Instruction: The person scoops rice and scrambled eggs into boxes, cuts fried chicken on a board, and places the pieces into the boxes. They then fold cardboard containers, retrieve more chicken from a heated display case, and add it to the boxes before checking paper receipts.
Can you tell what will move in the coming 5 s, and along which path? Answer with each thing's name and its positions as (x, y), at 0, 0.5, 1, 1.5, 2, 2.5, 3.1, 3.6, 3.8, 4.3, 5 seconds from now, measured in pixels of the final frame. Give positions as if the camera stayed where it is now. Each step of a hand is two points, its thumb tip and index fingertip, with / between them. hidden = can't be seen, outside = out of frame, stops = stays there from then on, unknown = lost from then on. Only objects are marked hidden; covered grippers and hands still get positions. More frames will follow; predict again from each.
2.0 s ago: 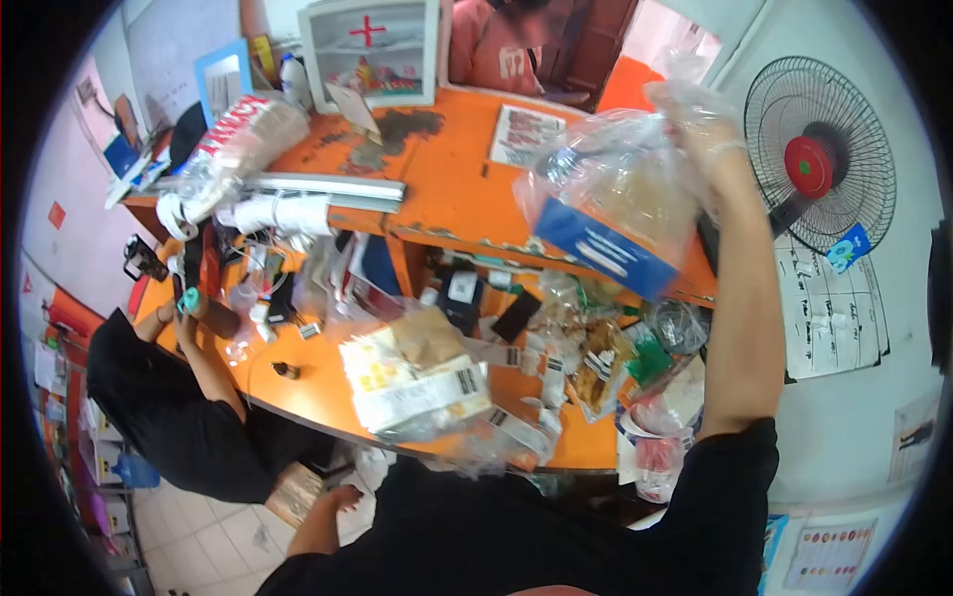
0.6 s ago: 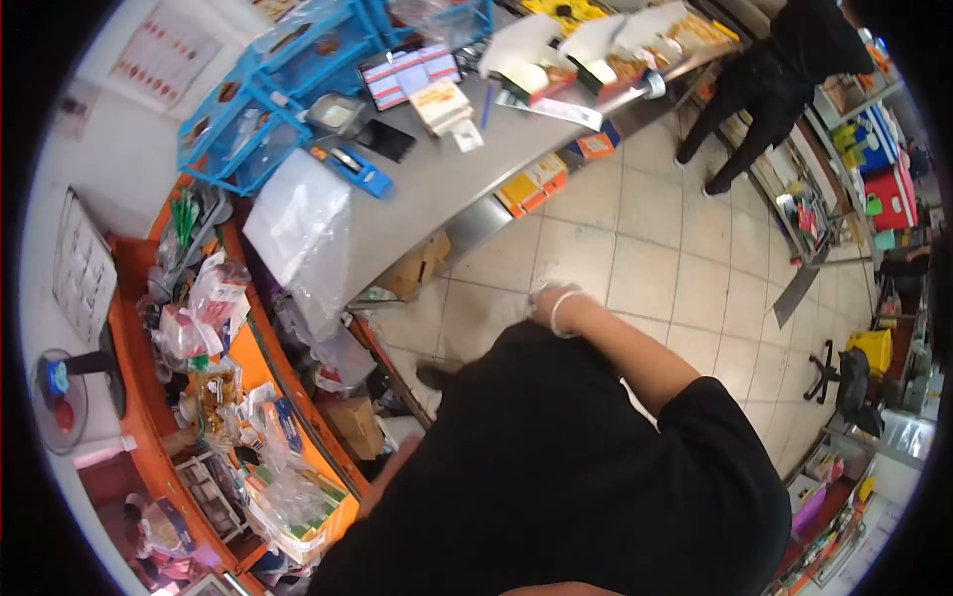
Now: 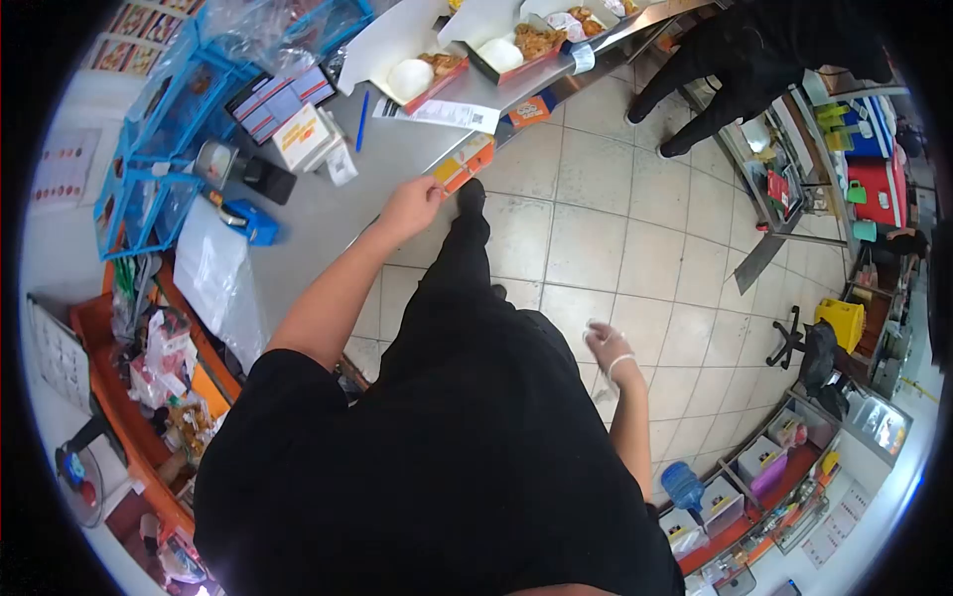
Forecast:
black serving scoop: hidden outside outside outside outside outside outside outside outside outside (533, 9)
left hand: (436, 189)/(435, 185) (443, 156)/(441, 119) (439, 162)/(442, 120) (506, 351)/(487, 364) (492, 268)/(480, 274) (479, 297)/(471, 300) (364, 332)/(366, 333) (478, 326)/(469, 324) (535, 334)/(528, 337) (510, 306)/(500, 308) (392, 292)/(389, 293)
right hand: (588, 332)/(592, 323) (601, 168)/(604, 163) outside outside outside outside outside outside outside outside (533, 19)/outside

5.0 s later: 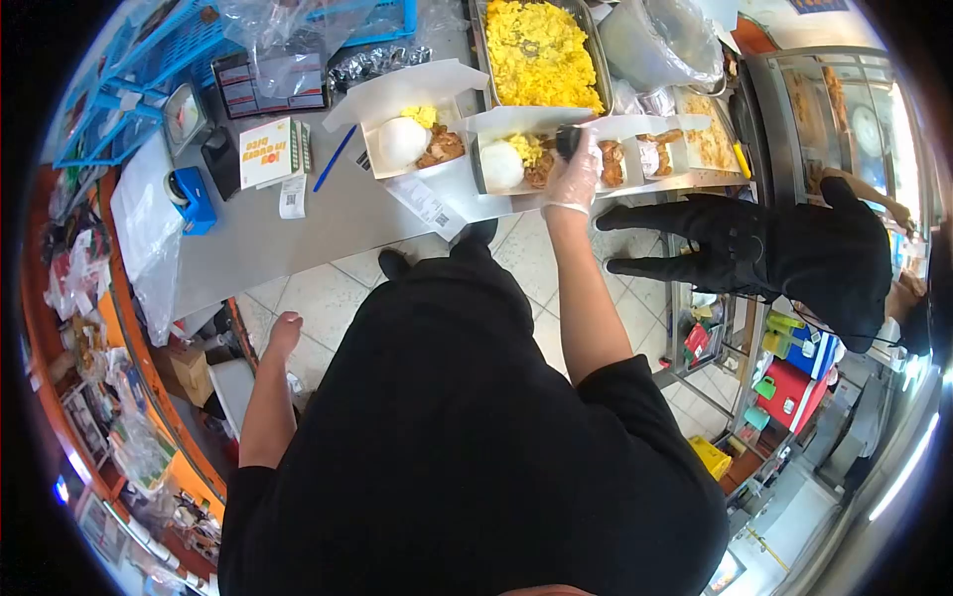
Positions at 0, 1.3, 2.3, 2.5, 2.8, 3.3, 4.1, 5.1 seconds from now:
black serving scoop: (567, 142) (572, 42) (683, 165) (654, 149) (664, 129) (583, 45) hidden hidden
portion of scrambled egg: hidden hidden (670, 144) (608, 148) stops
left hand: (299, 315)/(296, 311) (388, 334)/(380, 334) (294, 319)/(298, 323) (292, 281)/(290, 283) (296, 310)/(297, 307) (330, 335)/(331, 336) (420, 325)/(413, 315) (353, 334)/(352, 336)
right hand: (559, 154)/(581, 127) (553, 49)/(575, 43) (674, 142)/(664, 157) (652, 137)/(651, 145) (653, 119)/(658, 123) (576, 56)/(585, 52) (582, 45)/(581, 63) (641, 126)/(644, 128)

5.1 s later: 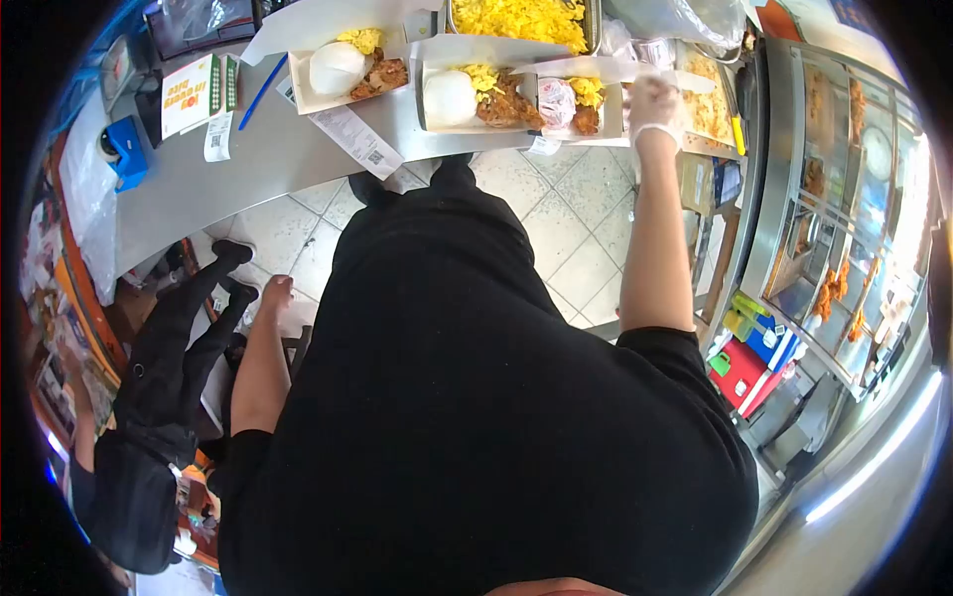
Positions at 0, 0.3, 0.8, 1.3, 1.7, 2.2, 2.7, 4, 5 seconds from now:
portion of scrambled egg: (587, 91) (586, 87) (606, 89) (631, 91) hidden hidden hidden hidden hidden
left hand: (290, 273)/(291, 273) (278, 229)/(278, 226) (340, 249)/(338, 244) (320, 221)/(321, 220) (335, 228)/(333, 227) (333, 240)/(330, 237) (330, 234)/(327, 232) (333, 232)/(329, 227) (330, 244)/(324, 241)
right hand: (630, 74)/(634, 78) (590, 96)/(607, 90) (576, 71)/(582, 78) (637, 80)/(628, 79) (650, 40)/(654, 27) (582, 102)/(576, 88) (615, 61)/(614, 53) (576, 81)/(588, 81) (636, 71)/(642, 75)

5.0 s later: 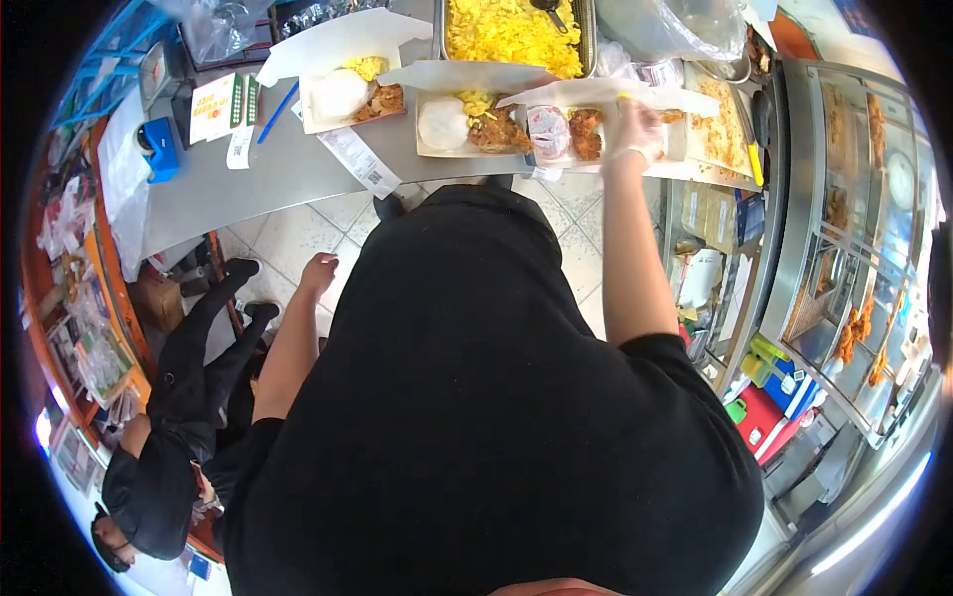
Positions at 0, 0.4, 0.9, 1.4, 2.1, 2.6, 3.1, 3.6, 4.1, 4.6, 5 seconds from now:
left hand: (337, 257)/(333, 254) (333, 245)/(329, 242) (349, 248)/(345, 246) (344, 228)/(340, 224) (350, 257)/(341, 249) (348, 256)/(339, 250) (348, 275)/(346, 268) (350, 264)/(347, 259) (334, 266)/(330, 263) (373, 235)/(367, 227) (374, 286)/(366, 284)
right hand: (627, 91)/(634, 95) (639, 8)/(644, 9) (598, 123)/(590, 107) (579, 111)/(595, 118) (572, 109)/(594, 104) (569, 106)/(591, 106) (567, 109)/(579, 106) (571, 101)/(588, 109) (673, 65)/(678, 67) (640, 56)/(639, 49) (578, 115)/(579, 115)

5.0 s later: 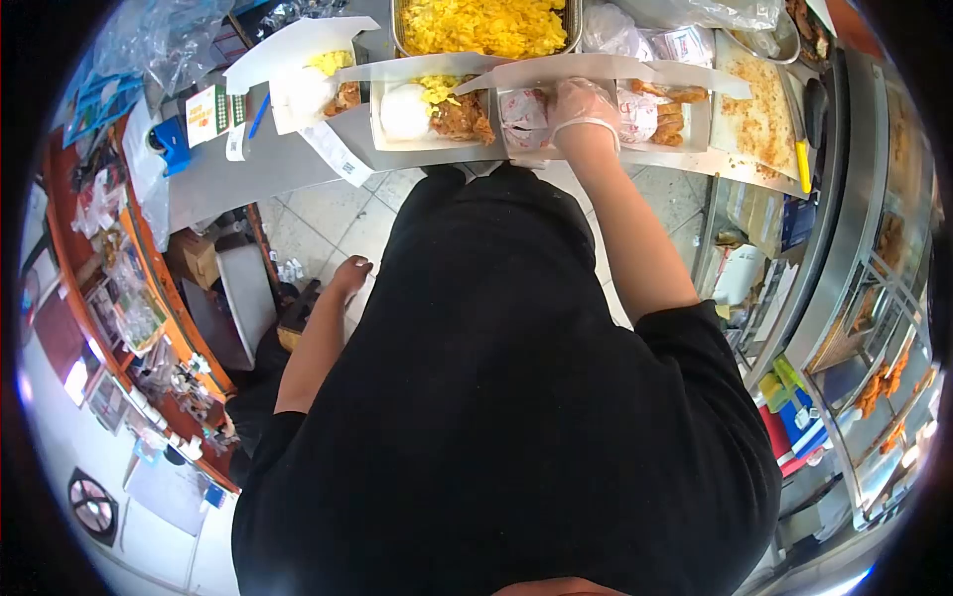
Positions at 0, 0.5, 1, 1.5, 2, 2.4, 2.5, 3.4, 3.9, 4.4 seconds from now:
left hand: (370, 259)/(365, 256) (335, 196)/(334, 186) (274, 228)/(274, 225) (304, 196)/(304, 193) (318, 242)/(324, 240) (138, 148)/(144, 135) (86, 142)/(89, 129) unknown
right hand: (560, 95)/(565, 93) (552, 83)/(568, 84) (551, 79)/(576, 84) outside outside (424, 168)/(449, 113) (398, 228)/(422, 191) (401, 323)/(402, 324) (470, 292)/(475, 286) (528, 355)/(525, 353)

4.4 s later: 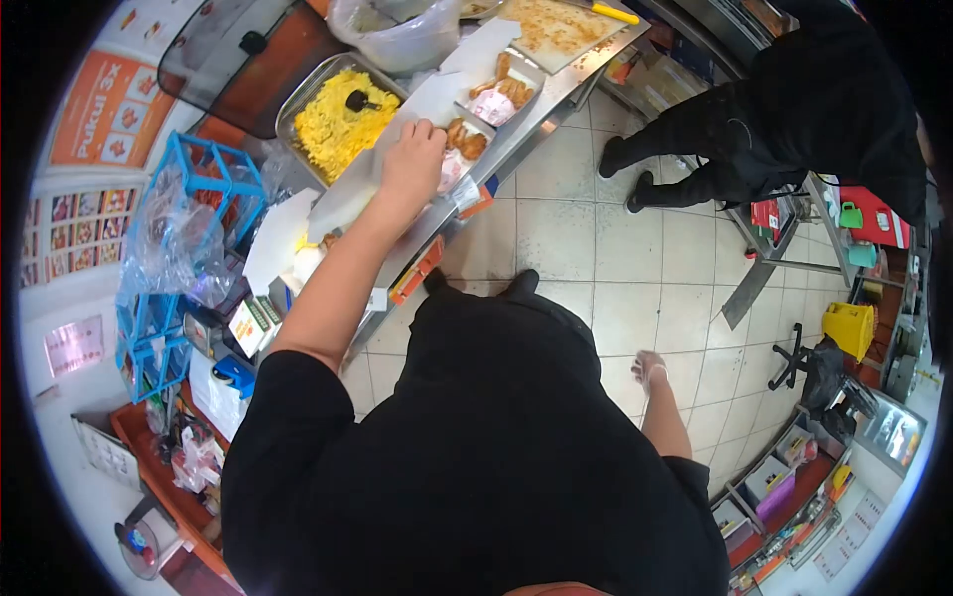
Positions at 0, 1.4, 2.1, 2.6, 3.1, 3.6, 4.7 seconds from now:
yellow-handled knife: (599, 9) (599, 9) (599, 9) outside (584, 8) (579, 32) (568, 29)
left hand: (439, 146)/(436, 138) (583, 18)/(590, 14) outside (561, 12)/(555, 11) (569, 20)/(565, 4) (560, 18)/(553, 3) (552, 19)/(542, 0)
right hand: (634, 348)/(632, 350) (607, 32)/(608, 28) outside (609, 13)/(602, 5) (620, 21)/(626, 21) (618, 35)/(629, 46) (601, 38)/(613, 54)

